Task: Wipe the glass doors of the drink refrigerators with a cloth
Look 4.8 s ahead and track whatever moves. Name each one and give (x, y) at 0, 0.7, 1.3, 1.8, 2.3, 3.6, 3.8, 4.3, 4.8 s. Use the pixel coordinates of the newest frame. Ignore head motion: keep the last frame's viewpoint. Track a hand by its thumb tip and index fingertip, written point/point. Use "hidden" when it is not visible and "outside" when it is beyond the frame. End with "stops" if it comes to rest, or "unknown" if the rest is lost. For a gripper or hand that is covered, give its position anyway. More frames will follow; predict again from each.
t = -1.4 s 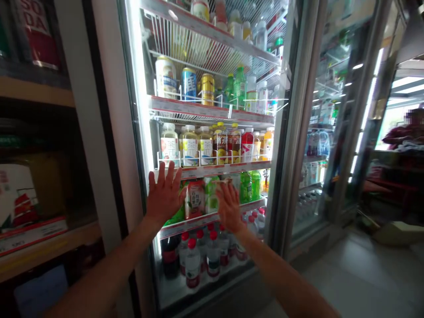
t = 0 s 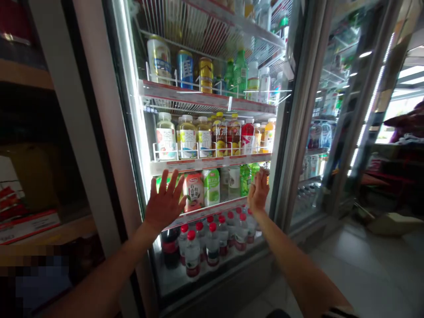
small brownish cloth: (260, 179) (212, 179) (230, 142) (185, 89) (155, 72) (211, 149) (203, 138) (209, 176) (224, 158)
left hand: (187, 196)/(185, 177) (187, 195)/(185, 176) (224, 160)/(228, 142) (195, 114)/(198, 91) (172, 102)/(172, 77) (202, 159)/(217, 147) (197, 159)/(211, 145) (198, 187)/(214, 176) (218, 167)/(231, 157)
right hand: (250, 186)/(253, 172) (216, 187)/(207, 174) (237, 150)/(239, 135) (243, 147)/(248, 132) (230, 140)/(234, 125) (229, 142)/(234, 126) (228, 144)/(234, 129) (229, 155)/(231, 139) (240, 163)/(243, 148)

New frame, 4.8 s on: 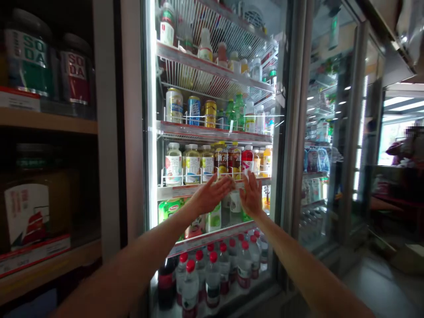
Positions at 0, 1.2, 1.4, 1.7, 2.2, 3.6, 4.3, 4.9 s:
small brownish cloth: (226, 184) (211, 189) (206, 216) (199, 188) (195, 197) (211, 190) (232, 171) (227, 189)
left hand: (221, 193)/(233, 183) (203, 208)/(216, 197) (200, 228)/(214, 216) (194, 207)/(206, 195) (199, 213)/(199, 195) (205, 205)/(217, 192) (227, 189)/(238, 176) (221, 205)/(220, 182)
right hand: (241, 188)/(243, 174) (243, 204)/(242, 189) (235, 206)/(233, 191) (230, 206)/(229, 190) (229, 208)/(228, 191) (235, 208)/(235, 191) (255, 206)/(255, 191) (222, 209)/(223, 191)

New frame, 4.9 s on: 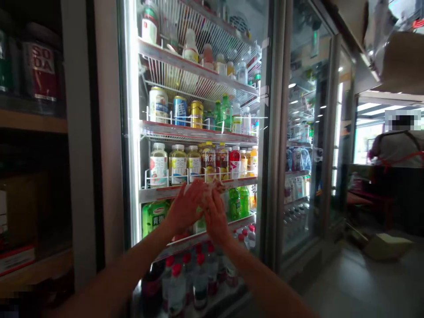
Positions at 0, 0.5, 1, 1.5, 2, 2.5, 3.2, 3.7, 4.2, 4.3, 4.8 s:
small brownish cloth: (212, 190) (201, 162) (194, 152) (216, 141) (219, 153) (221, 165) (235, 172) (245, 181) (236, 177) (237, 173) (163, 133)
left hand: (206, 206)/(205, 183) (179, 177)/(174, 152) (173, 158)/(164, 132) (172, 158)/(165, 133) (172, 161)/(166, 136) (175, 181)/(172, 159) (174, 186)/(173, 165) (174, 189)/(173, 169) (174, 190)/(174, 171) (175, 191)/(174, 172) (135, 175)/(129, 153)
right hand: (207, 209)/(208, 192) (198, 175)/(195, 168) (193, 163)/(185, 150) (217, 150)/(215, 136) unknown

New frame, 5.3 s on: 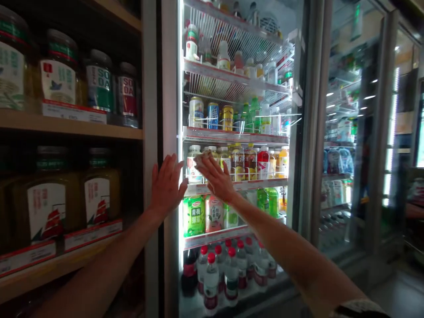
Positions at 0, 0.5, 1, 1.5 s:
small brownish cloth: (204, 162) (232, 174) (246, 188) (273, 182)
left hand: (185, 179)/(184, 160) (210, 191)/(213, 175) (218, 205)/(222, 190) (219, 205)/(222, 190)
right hand: (208, 185)/(196, 172) (232, 193)/(224, 180) (245, 205)/(238, 192) (265, 194)/(264, 180)

